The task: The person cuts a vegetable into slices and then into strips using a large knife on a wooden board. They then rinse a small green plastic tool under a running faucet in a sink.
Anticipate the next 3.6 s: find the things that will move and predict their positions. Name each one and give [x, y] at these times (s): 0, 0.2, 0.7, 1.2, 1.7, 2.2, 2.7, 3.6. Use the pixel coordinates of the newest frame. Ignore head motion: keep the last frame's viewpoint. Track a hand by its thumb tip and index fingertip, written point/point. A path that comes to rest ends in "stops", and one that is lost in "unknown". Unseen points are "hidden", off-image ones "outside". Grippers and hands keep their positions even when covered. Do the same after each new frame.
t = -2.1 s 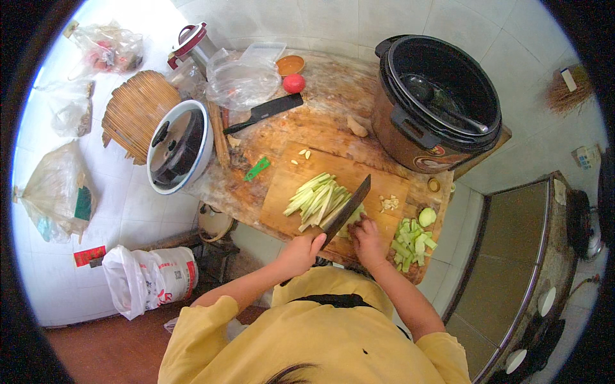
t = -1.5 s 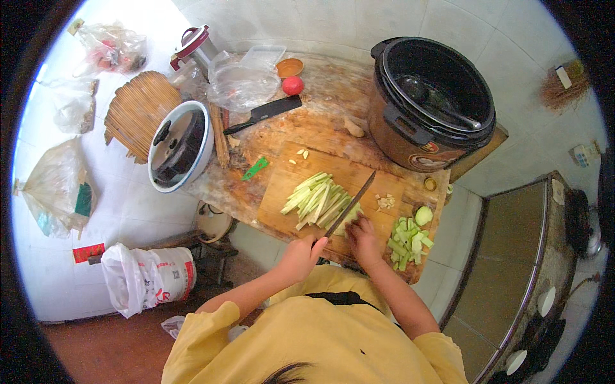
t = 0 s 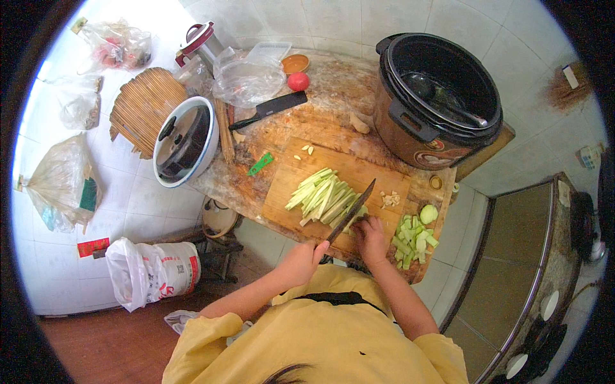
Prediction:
large cleaver with wooden handle: [350, 214] [351, 211] [359, 202] [354, 212] [361, 207] [357, 212] [359, 215] [358, 222]
left hand: [327, 243]/[315, 257] [329, 239]/[316, 251] [336, 229]/[327, 238] [332, 244]/[321, 255] [340, 234]/[330, 246] [337, 242]/[327, 254] [341, 249]/[328, 261] [338, 256]/[327, 269]
right hand: [357, 230]/[358, 227] [357, 232]/[359, 227] [361, 230]/[363, 225] [364, 220]/[372, 214] [364, 223]/[368, 219] [366, 222]/[369, 217] [369, 229]/[368, 221] [367, 228]/[371, 220]

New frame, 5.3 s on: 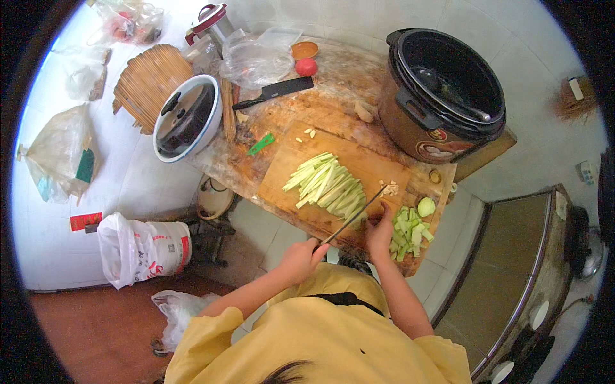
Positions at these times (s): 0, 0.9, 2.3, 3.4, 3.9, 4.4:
large cleaver with wooden handle: [350, 219] [349, 222] [355, 227] [313, 167] [305, 156] [297, 156]
pile of pale green vegetable strips: [326, 184] [326, 184] [326, 184] [325, 175] [320, 171] [326, 173]
left hand: [328, 246]/[317, 251] [319, 252]/[307, 255] [326, 250]/[314, 252] [295, 192]/[285, 200] [287, 183]/[279, 196] [279, 183]/[277, 197]
right hand: [370, 221]/[381, 203] [371, 221]/[389, 202] [369, 229]/[387, 212] [338, 203]/[361, 181] [356, 198]/[365, 190] [369, 189]/[371, 181]

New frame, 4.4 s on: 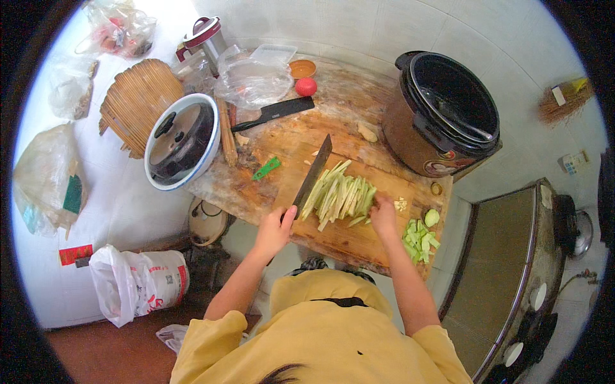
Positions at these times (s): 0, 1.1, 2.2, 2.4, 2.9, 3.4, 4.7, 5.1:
large cleaver with wooden handle: [310, 180] [338, 230] [249, 222] [258, 216] [254, 207] [259, 205] [274, 192] [278, 193]
pile of pale green vegetable strips: [339, 195] [325, 188] [332, 187] [323, 189] [323, 189] [323, 189] [343, 190] [343, 191]
left hand: [295, 208]/[291, 222] [326, 251]/[310, 235] [247, 272]/[239, 264] [252, 267]/[243, 258] [250, 258]/[243, 251] [255, 253]/[247, 247] [256, 237]/[254, 235] [262, 236]/[260, 239]
right hand: [375, 206]/[376, 197] [331, 206]/[330, 198] [321, 212]/[318, 208] [316, 203]/[315, 202] [348, 161]/[352, 160] [321, 184]/[321, 179] [322, 237]/[325, 232] [341, 226]/[338, 214]

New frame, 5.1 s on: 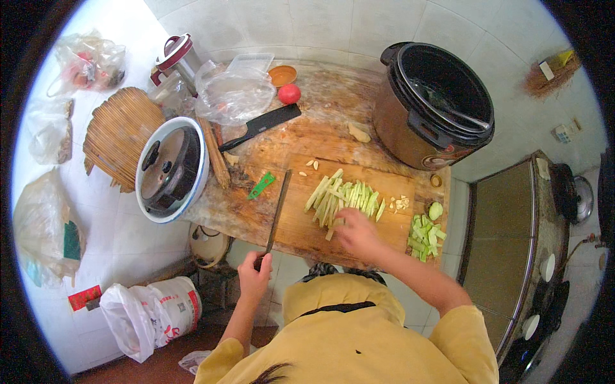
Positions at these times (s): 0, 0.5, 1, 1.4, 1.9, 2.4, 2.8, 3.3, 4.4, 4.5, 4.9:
large cleaver with wooden handle: [278, 211] [283, 178] [306, 133] [313, 116] [314, 115] [306, 124] [306, 124] [306, 124] [306, 124] [306, 124] hidden
small green plastic peeler: [261, 186] [261, 186] [261, 186] [261, 186] [261, 186] [261, 186] [264, 181] [380, 208] [489, 351] [488, 368] outside
left hand: [268, 255]/[266, 259] [270, 218]/[267, 225] [290, 162]/[275, 159] [302, 148]/[289, 142] [299, 145]/[291, 133] [269, 154]/[270, 144] [266, 189]/[261, 180] [362, 220]/[368, 204] [474, 344]/[481, 345] [478, 361]/[484, 361] outside
right hand: [346, 233]/[340, 221] [376, 215]/[375, 202] [388, 227]/[388, 211] [386, 226]/[389, 207] [381, 222]/[386, 204] [396, 233]/[393, 224] [378, 231]/[373, 226] [386, 220]/[396, 207] [477, 344]/[479, 342] [479, 363]/[481, 361] outside

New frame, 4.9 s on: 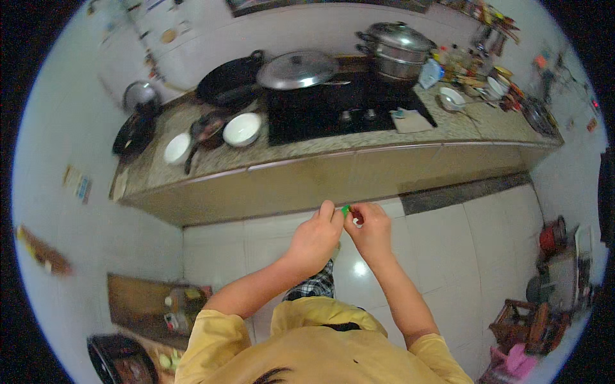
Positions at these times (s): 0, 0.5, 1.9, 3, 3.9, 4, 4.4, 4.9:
small green plastic peeler: [343, 211] [459, 149] [556, 143] [545, 118] [538, 114] stops
left hand: [336, 229]/[337, 217] [454, 157]/[456, 146] [555, 141]/[554, 145] [544, 118]/[545, 118] [539, 115]/[537, 114] stops
right hand: [348, 215]/[353, 212] [469, 166]/[468, 165] [560, 150]/[561, 148] [540, 119]/[539, 113] [537, 112]/[536, 114] stops

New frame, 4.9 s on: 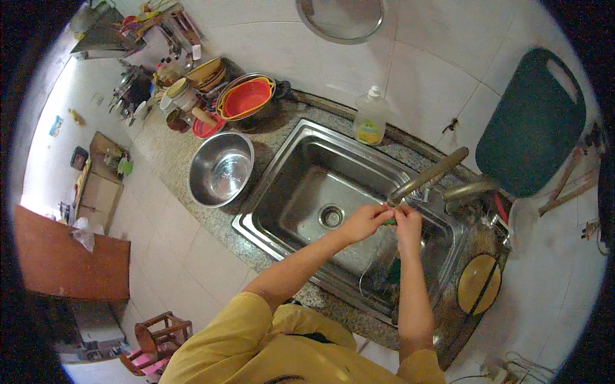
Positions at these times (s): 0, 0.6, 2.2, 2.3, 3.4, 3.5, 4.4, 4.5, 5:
left hand: [393, 213]/[393, 216] [386, 203]/[385, 226] [384, 220]/[389, 217] [384, 224]/[389, 222] [384, 210]/[379, 205] [384, 211]/[378, 210] [376, 217]/[388, 210] [376, 218]/[387, 208] [379, 217]/[383, 206]
right hand: [393, 207]/[389, 206] [390, 213]/[397, 211] [388, 206]/[380, 206] [388, 206]/[379, 207] [390, 223]/[390, 224] [392, 224]/[391, 228] [400, 225]/[392, 235] [399, 225]/[392, 234] [391, 225]/[388, 227]

